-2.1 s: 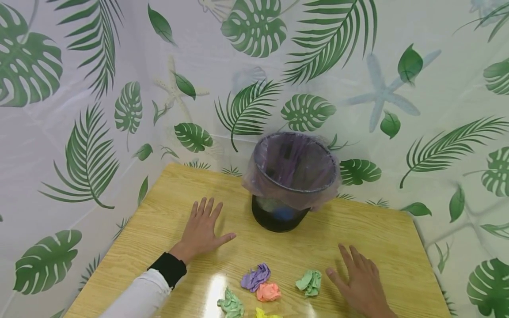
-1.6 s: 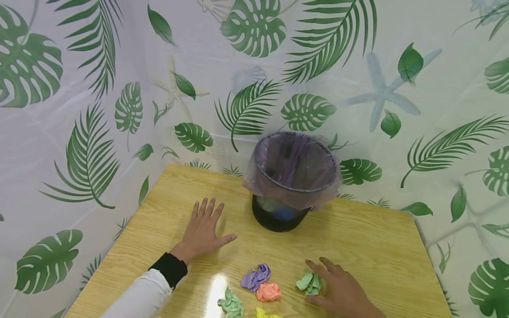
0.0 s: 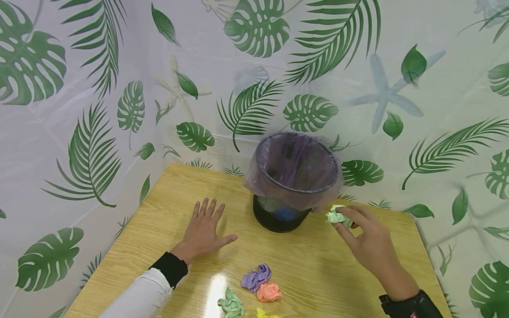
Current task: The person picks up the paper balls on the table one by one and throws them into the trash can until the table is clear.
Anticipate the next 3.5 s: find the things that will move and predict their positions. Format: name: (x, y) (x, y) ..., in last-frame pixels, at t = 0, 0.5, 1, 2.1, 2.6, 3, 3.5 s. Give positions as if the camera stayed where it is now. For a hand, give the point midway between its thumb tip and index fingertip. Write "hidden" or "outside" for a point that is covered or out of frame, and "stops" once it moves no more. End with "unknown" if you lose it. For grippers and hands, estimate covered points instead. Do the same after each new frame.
light green paper ball: (338, 216) (333, 180) (322, 170) hidden hidden hidden hidden
right hand: (336, 213) (333, 178) (322, 168) (318, 170) (333, 184) (338, 209) (338, 237)

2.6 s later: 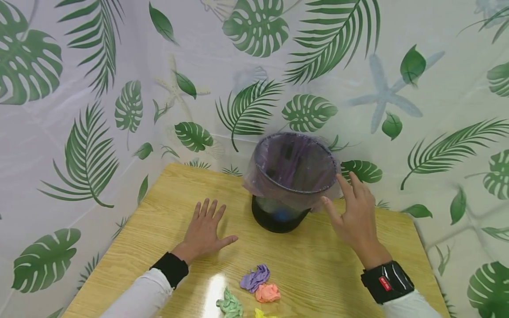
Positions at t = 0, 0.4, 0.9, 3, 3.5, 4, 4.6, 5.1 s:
blue paper ball: hidden hidden hidden hidden (346, 272) (350, 221) (329, 178) (315, 168)
right hand: (332, 184) (337, 209) (337, 238) unknown

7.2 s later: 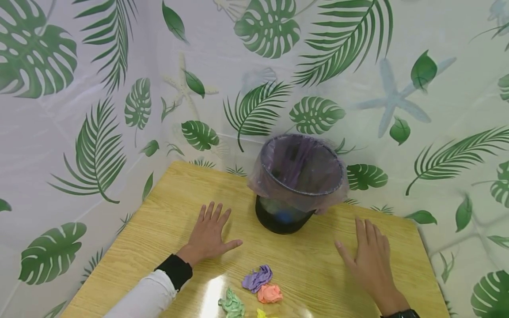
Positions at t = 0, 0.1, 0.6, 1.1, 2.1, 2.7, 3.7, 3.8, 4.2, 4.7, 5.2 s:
light green paper ball: (232, 305) (232, 305) (232, 305) (232, 305) (235, 306) (240, 285) (282, 197) (285, 190) (290, 175) (292, 171) hidden
right hand: (346, 222) (347, 229) (346, 249) stops

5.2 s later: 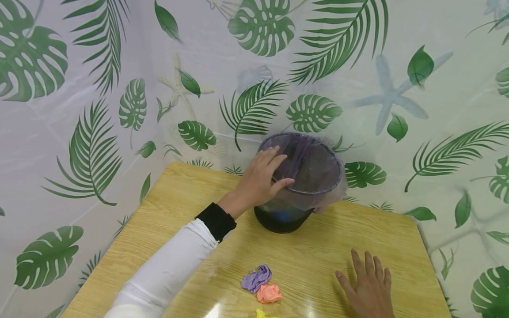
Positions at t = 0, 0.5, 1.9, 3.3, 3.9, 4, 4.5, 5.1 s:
orange paper ball: (269, 293) (269, 293) (269, 293) (267, 296) (278, 282) (282, 274) (305, 231) (324, 182)
left hand: (293, 168) (280, 175) unknown
right hand: (345, 251) (344, 251) (338, 251) (274, 285) (284, 273) (288, 266) (310, 227) (327, 182)

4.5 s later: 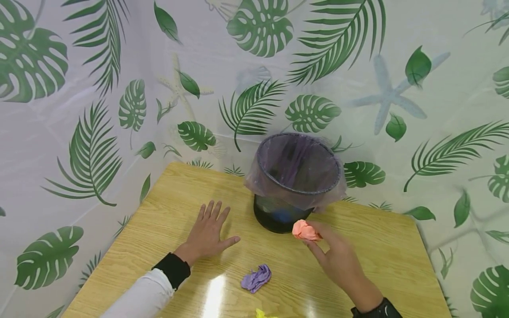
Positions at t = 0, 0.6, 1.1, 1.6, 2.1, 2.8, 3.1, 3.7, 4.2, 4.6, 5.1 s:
orange paper ball: (305, 231) (323, 182) (317, 168) (282, 207) stops
right hand: (310, 227) (326, 181) (321, 169) (315, 170) (315, 171) (327, 187) (331, 207) (309, 247) (281, 284) (267, 302) (268, 308)

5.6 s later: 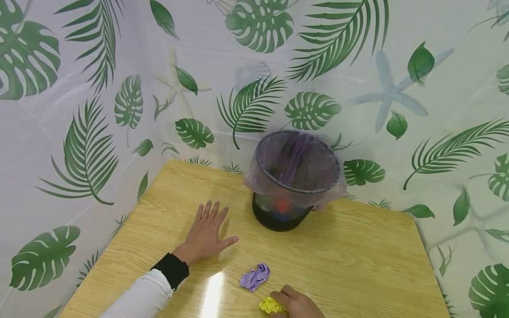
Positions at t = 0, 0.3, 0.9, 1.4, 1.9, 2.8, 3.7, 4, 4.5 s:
yellow paper ball: (271, 306) (283, 282) (303, 228) (312, 184) (311, 165) (289, 206) stops
right hand: (275, 293) (287, 272) (306, 224) (315, 184) (313, 165) (309, 163) (332, 192) (341, 214) (345, 237)

